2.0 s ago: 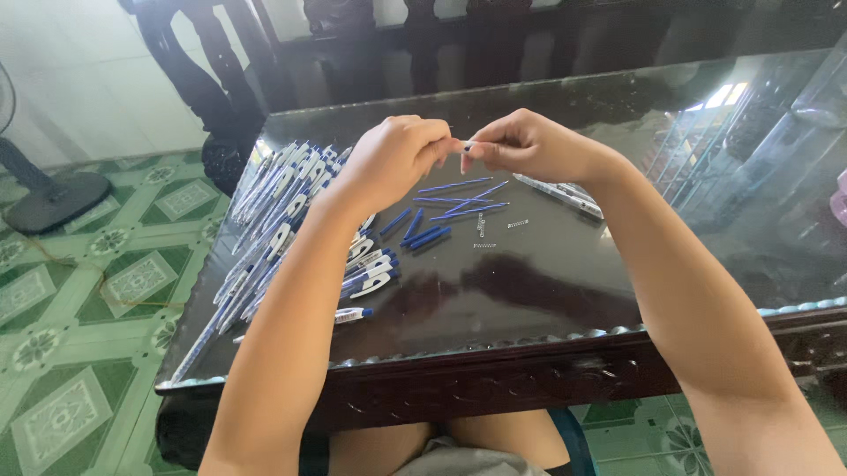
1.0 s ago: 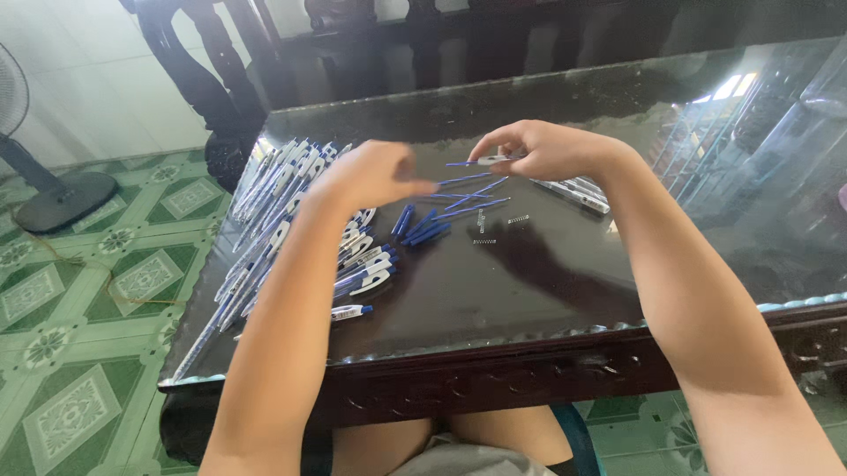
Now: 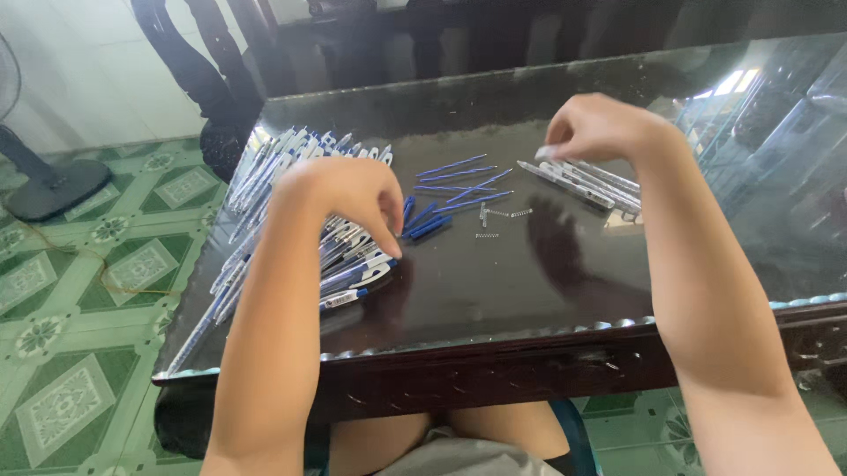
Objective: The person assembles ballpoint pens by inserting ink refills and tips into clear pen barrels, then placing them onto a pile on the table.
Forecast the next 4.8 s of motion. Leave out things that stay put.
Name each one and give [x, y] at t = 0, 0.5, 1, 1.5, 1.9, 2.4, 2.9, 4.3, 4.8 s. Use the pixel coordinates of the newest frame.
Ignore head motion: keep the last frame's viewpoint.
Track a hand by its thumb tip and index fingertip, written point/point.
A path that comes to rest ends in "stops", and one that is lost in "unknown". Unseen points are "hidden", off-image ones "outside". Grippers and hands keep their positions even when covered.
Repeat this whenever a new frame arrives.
clear pen with white clip: [553, 152] [595, 166] hidden hidden hidden hidden hidden [598, 171] [598, 171]
clear pen with white clip: [352, 267] [358, 267] [451, 133] [478, 147] [487, 152] [523, 153] [524, 158] [600, 156] hidden
clear pen with white clip: [355, 282] [355, 282] [355, 282] [355, 282] [355, 282] [355, 282] [355, 282] [363, 271] [465, 113]
blue pen plunger: hidden hidden hidden hidden [446, 162] [415, 211] stops
left hand: [393, 260]/[394, 234] [392, 256]/[391, 244] [443, 99]/[436, 95] [456, 146]/[437, 156] [435, 162]/[422, 191] [407, 212]/[394, 210] [457, 166]/[454, 167] [416, 246]/[411, 242] [451, 100]/[447, 86]
right hand: [547, 158]/[547, 150] [562, 144]/[574, 152] [473, 107]/[437, 123] [477, 147]/[471, 163] [495, 155]/[467, 148] [517, 158]/[496, 158] [518, 164]/[498, 166] [556, 131]/[576, 132] [468, 114]/[446, 133]

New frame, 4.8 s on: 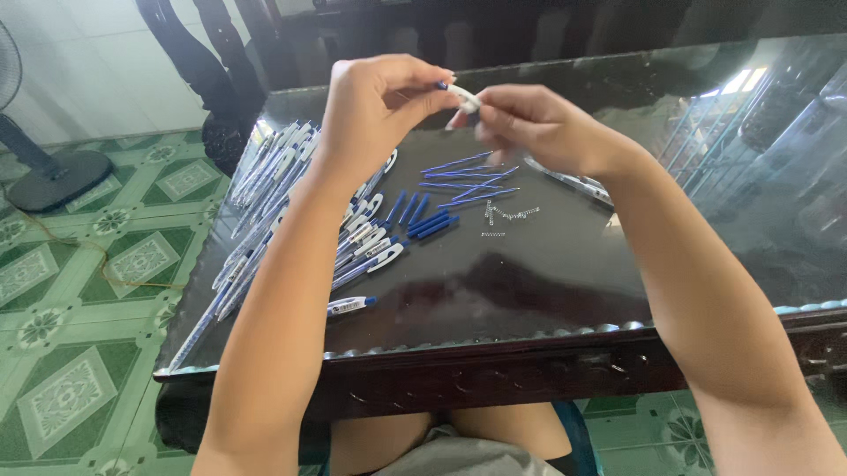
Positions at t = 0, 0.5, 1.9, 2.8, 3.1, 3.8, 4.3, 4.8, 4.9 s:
clear pen with white clip: [476, 110] [491, 137] [527, 147] [604, 139] [612, 154] [615, 158] [615, 158] [615, 158] hidden
clear pen with white clip: [341, 307] [341, 307] [341, 307] [341, 307] [341, 307] [333, 294] [373, 225] [462, 131] [492, 146]
blue ink refill: hidden hidden [480, 153] [460, 162] hidden hidden hidden hidden hidden
left hand: [460, 96]/[456, 82] [468, 132]/[442, 172] [468, 160]/[467, 165] [427, 204]/[418, 211] [416, 190]/[408, 188] [396, 166]/[382, 164] [430, 121]/[413, 160] [456, 146]/[433, 142] [465, 152]/[436, 130]
right hand: [477, 111]/[453, 130] [484, 146]/[459, 138] [513, 140]/[493, 148] [588, 138]/[601, 137] [571, 131]/[600, 133] [372, 272]/[376, 269] [423, 191]/[415, 192] [460, 118]/[455, 120] [481, 141]/[461, 138]

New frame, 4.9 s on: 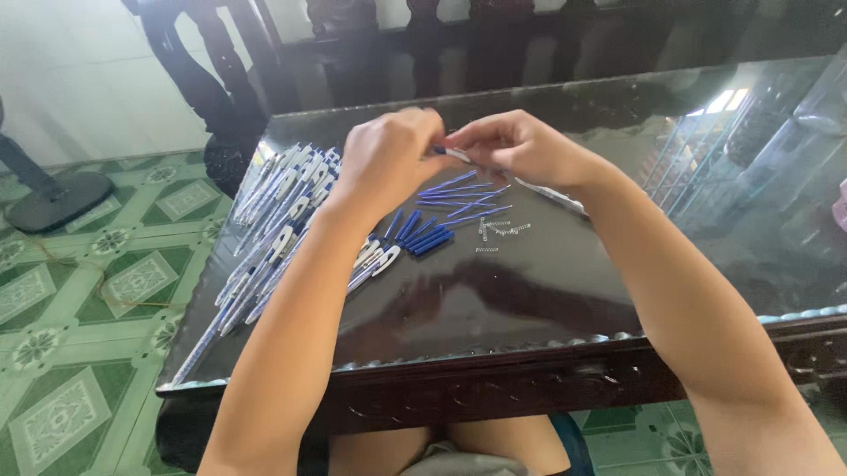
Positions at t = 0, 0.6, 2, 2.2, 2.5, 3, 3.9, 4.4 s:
clear pen with white clip: [479, 163] [485, 163] [521, 163] [510, 169] [537, 182] [551, 183] [598, 172] hidden
clear pen with white clip: hidden hidden hidden hidden [361, 277] [361, 277] [358, 272] [400, 216]
left hand: [456, 169]/[429, 149] [455, 168]/[441, 171] [463, 206]/[440, 196] [467, 193]/[464, 200] [439, 195]/[434, 194] [394, 231]/[388, 219] [387, 240]/[387, 234] [420, 187]/[427, 169]
right hand: [471, 159]/[453, 156] [477, 160]/[480, 184] [499, 189]/[479, 185] [501, 183]/[483, 180] [554, 190]/[511, 192] [556, 192]/[538, 183] [566, 126]/[573, 126] [486, 120]/[479, 135]

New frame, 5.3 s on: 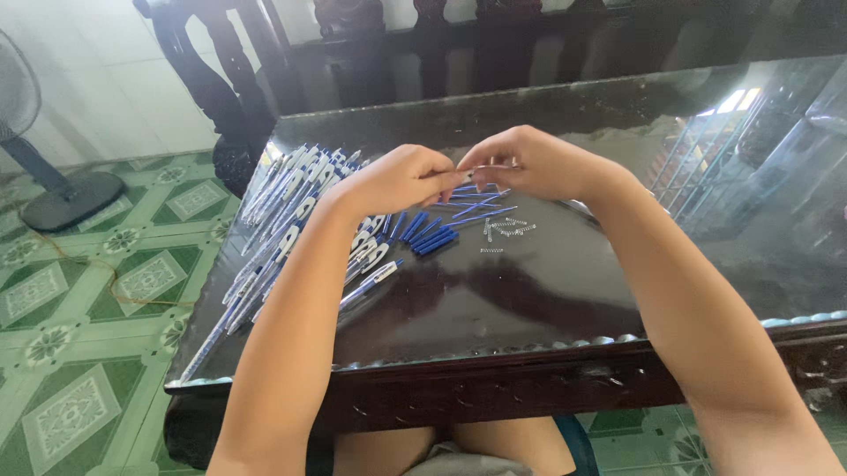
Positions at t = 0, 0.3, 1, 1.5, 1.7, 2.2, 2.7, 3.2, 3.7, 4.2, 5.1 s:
clear pen with white clip: [476, 173] [488, 162] [535, 150] [525, 165] [525, 166] [556, 190] [575, 145] [607, 167] hidden hidden hidden
clear pen with white clip: [363, 287] [363, 287] [363, 287] [363, 287] [363, 287] [363, 287] [363, 287] [372, 281] [479, 159] [515, 156] [538, 158]
blue ink refill: hidden hidden [484, 159] [476, 169] [475, 172] [469, 184] hidden hidden hidden hidden hidden
blue pen plunger: hidden [452, 172] [409, 200] [416, 224] hidden hidden hidden hidden hidden hidden hidden
left hand: [456, 181]/[447, 205] [458, 170]/[447, 194] [400, 207]/[396, 209] [441, 194]/[424, 168] [452, 189]/[455, 178] [447, 189]/[444, 187] [390, 287]/[394, 252] [393, 278]/[396, 261] [472, 134]/[462, 110] [472, 155]/[450, 160] [412, 207]/[405, 212]
right hand: [468, 178]/[458, 179] [476, 171]/[462, 170] [527, 155]/[509, 155] [517, 167]/[497, 163] [513, 168]/[494, 171] [556, 192]/[535, 197] [576, 154]/[563, 149] [579, 157]/[587, 144] [503, 109]/[462, 154] [492, 156]/[522, 189] [512, 172]/[507, 173]

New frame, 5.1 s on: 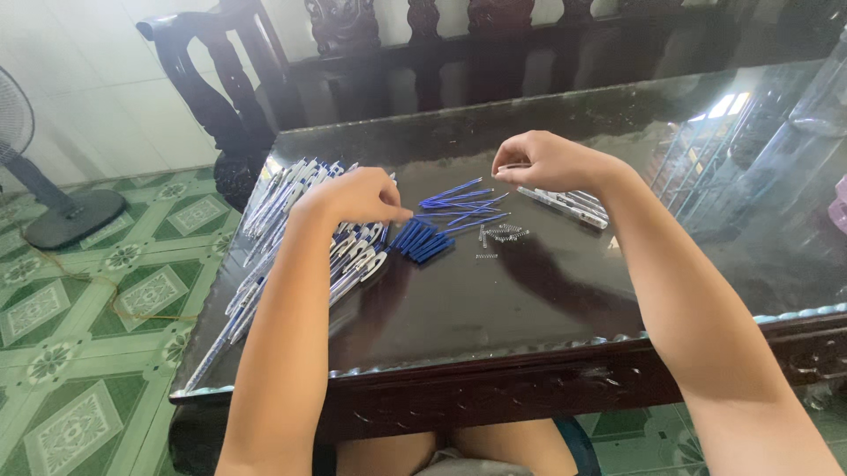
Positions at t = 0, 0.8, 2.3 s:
clear pen with white clip: [519, 167] [510, 168] [607, 173]
left hand: [405, 216]/[399, 221] [477, 195]/[475, 204] [378, 272]/[378, 252]
right hand: [501, 180]/[496, 182] [488, 197]/[479, 185] [585, 156]/[581, 147]

